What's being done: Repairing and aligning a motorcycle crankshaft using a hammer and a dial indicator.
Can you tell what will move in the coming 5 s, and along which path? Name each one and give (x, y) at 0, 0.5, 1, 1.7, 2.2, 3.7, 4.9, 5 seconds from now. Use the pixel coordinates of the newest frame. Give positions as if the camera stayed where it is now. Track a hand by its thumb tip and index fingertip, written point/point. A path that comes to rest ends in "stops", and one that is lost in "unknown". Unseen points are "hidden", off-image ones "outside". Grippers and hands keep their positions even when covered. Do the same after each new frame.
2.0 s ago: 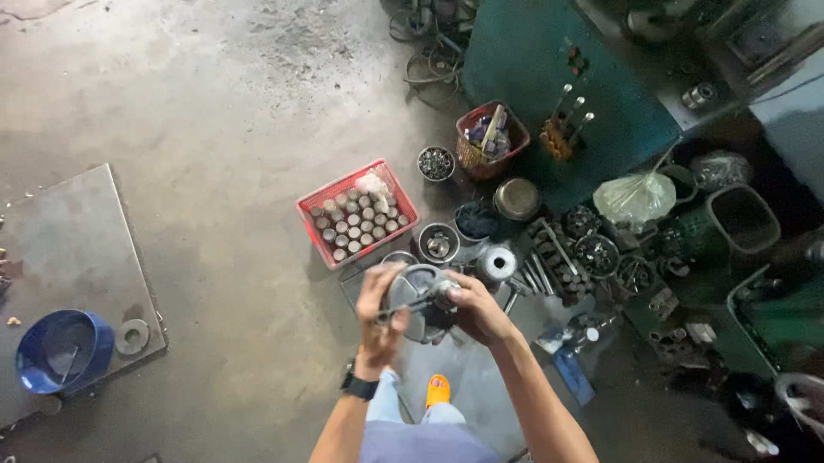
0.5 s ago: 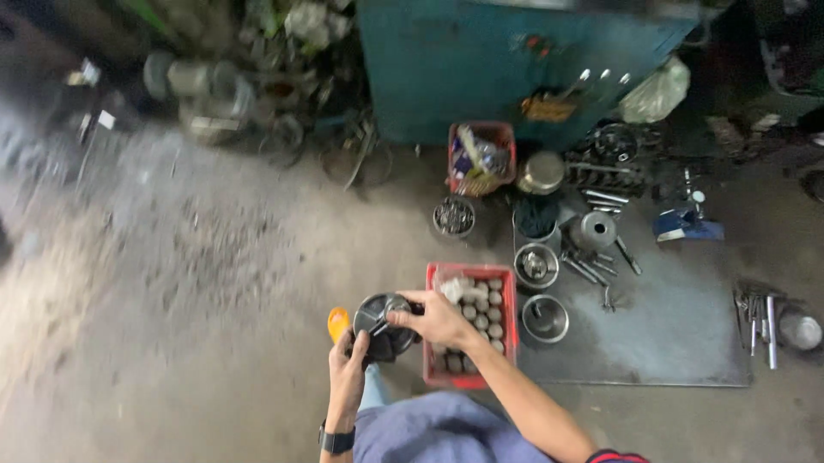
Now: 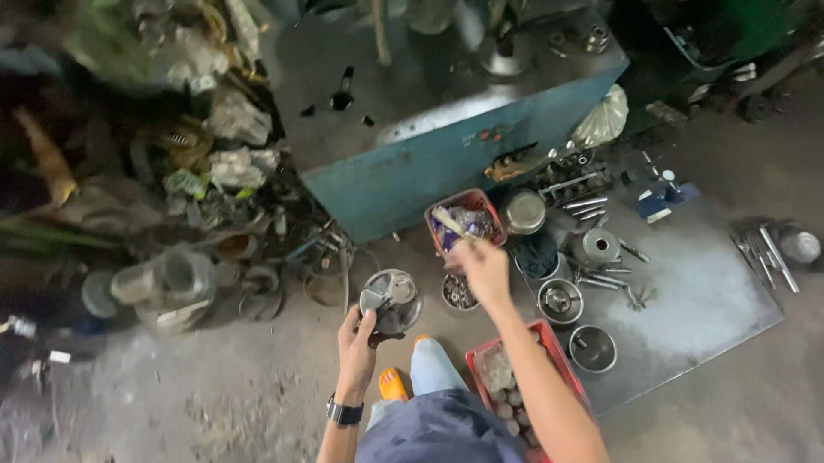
crankshaft half with connecting rod: (390, 302) (385, 179) (361, 143) (334, 116) (352, 101) (389, 103) (338, 120) (340, 106)
slotted round steel plate: hidden outside outside outside outside (505, 61) (496, 53) (496, 53)
left hand: (369, 310)/(381, 303) (368, 184)/(371, 187) (341, 142)/(350, 149) (313, 117)/(319, 119) (331, 102)/(337, 105) (370, 100)/(374, 109) (319, 122)/(319, 125) (321, 104)/(323, 109)
right hand: (459, 245)/(453, 245) (489, 58)/(501, 44) (481, 56)/(499, 48) (434, 31)/(429, 33) (436, 6)/(436, 2) (499, 74)/(497, 79) outside outside

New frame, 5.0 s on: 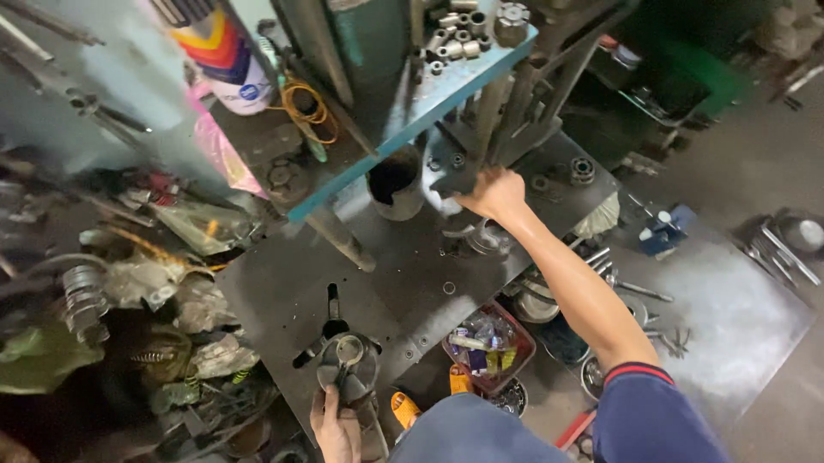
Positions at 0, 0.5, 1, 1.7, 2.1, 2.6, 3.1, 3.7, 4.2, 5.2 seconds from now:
crankshaft half with connecting rod: (348, 367) (296, 310) (343, 263) (386, 221) (390, 218) (385, 211) (379, 204) (371, 165) (386, 198) (382, 193)
left hand: (329, 384)/(329, 372) (279, 330)/(286, 309) (283, 287)/(277, 273) (288, 292)/(274, 280) (316, 276)/(304, 264) (315, 206)/(306, 198) (323, 187)/(323, 185) (361, 176)/(363, 168) (334, 179)/(340, 172) (345, 194)/(351, 180)
right hand: (458, 200)/(483, 186) (486, 221)/(510, 225) (428, 183)/(423, 185) (418, 189)/(408, 187) (410, 208)/(413, 191) (370, 229)/(404, 178) (401, 234)/(426, 197) (504, 306)/(497, 313) (509, 311)/(503, 322) (450, 182)/(442, 179)

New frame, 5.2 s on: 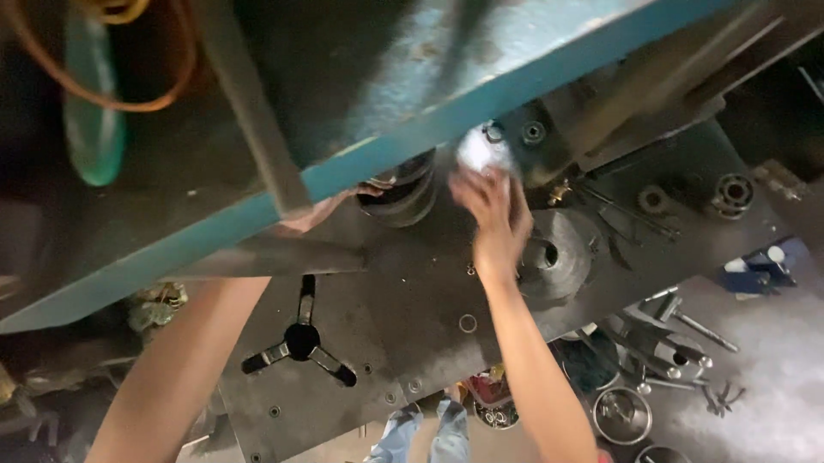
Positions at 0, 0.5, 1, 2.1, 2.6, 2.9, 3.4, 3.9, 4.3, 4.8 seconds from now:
crankshaft half with connecting rod: (393, 180) (386, 163) (378, 144) (393, 157) (388, 150) (379, 143) (373, 142) (381, 143) (386, 153) (226, 223)
press control lever: hidden (647, 354) (637, 339) (641, 339) (646, 344) (635, 336) stops
right hand: (502, 187)/(491, 175) (656, 396)/(667, 385) (628, 344)/(626, 349) (635, 340)/(629, 340) (636, 346)/(635, 343) (623, 342)/(620, 342) (628, 340)/(624, 339) (644, 355)/(642, 349) (662, 368)/(663, 375) (440, 391)/(437, 361)

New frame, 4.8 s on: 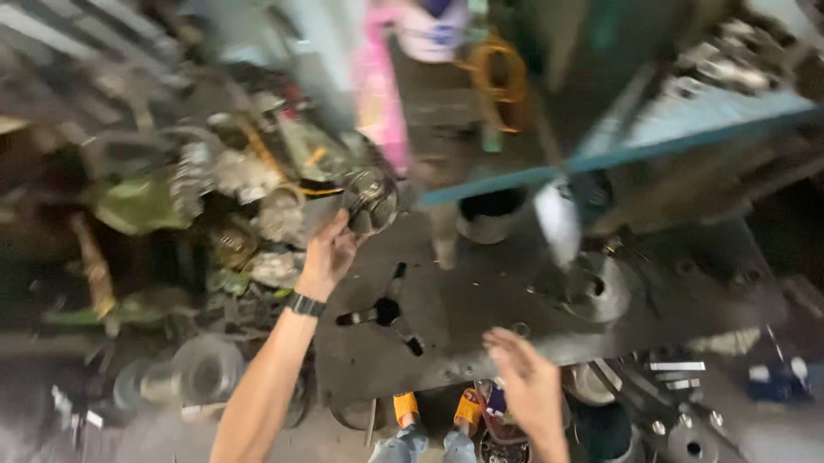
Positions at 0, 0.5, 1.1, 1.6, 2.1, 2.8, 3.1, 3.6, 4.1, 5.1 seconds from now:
crankshaft half with connecting rod: (368, 202) (221, 343) (374, 366) (418, 398) (357, 446) outside outside outside outside outside
left hand: (339, 219)/(341, 223) (213, 376)/(226, 362) (348, 382)/(370, 363) (397, 409)/(419, 400) outside/(385, 450) outside outside unknown
right hand: (501, 353)/(500, 335) (353, 397)/(351, 379) (629, 392)/(611, 385) (599, 355)/(580, 347) (536, 383)/(534, 384) outside outside outside outside outside

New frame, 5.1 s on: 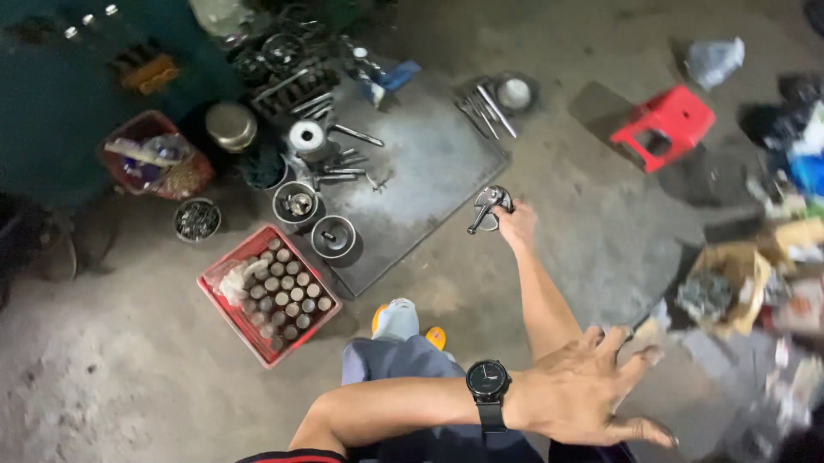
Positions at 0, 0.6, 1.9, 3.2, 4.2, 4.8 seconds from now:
crankshaft half with connecting rod: (492, 208) (399, 63) (308, 122) (305, 131) stops
left hand: (653, 450)/(645, 354) (591, 39)/(555, 7) (325, 118)/(301, 126) (320, 133)/(292, 133) (302, 209)/(297, 213) (299, 199)/(293, 201)
right hand: (496, 208)/(510, 205) (401, 57)/(410, 56) (323, 111)/(318, 110) (339, 118)/(333, 120) (363, 127)/(362, 131) (363, 117)/(359, 123)

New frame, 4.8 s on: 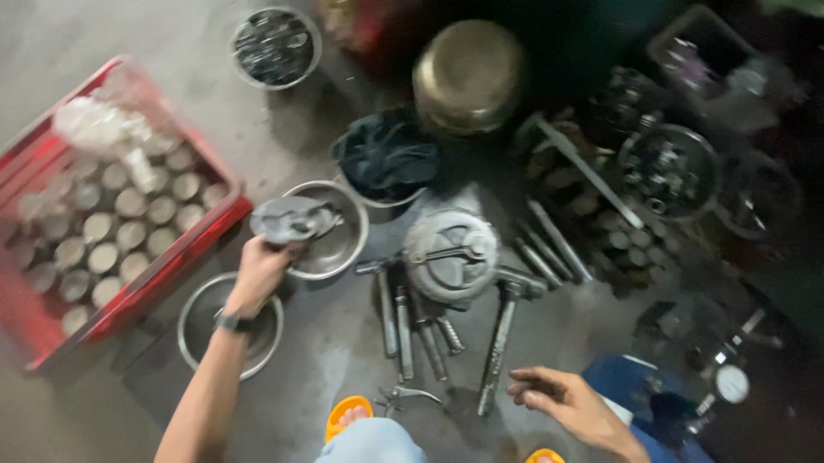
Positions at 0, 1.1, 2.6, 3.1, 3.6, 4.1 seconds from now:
crankshaft half without rod: (292, 220) (719, 247) (808, 258) (804, 255) (732, 234) (552, 292)
flat dark hand file: hidden (744, 268) outside outside (757, 290) (577, 332)
left hand: (301, 241)/(302, 228) (701, 236)/(690, 234) (807, 236)/(768, 246) (803, 233)/(758, 243) (723, 224)/(691, 218) (546, 277)/(510, 276)
right hand: (529, 393)/(515, 374) (734, 273)/(756, 259) outside outside (759, 294)/(773, 288) (578, 352)/(569, 327)

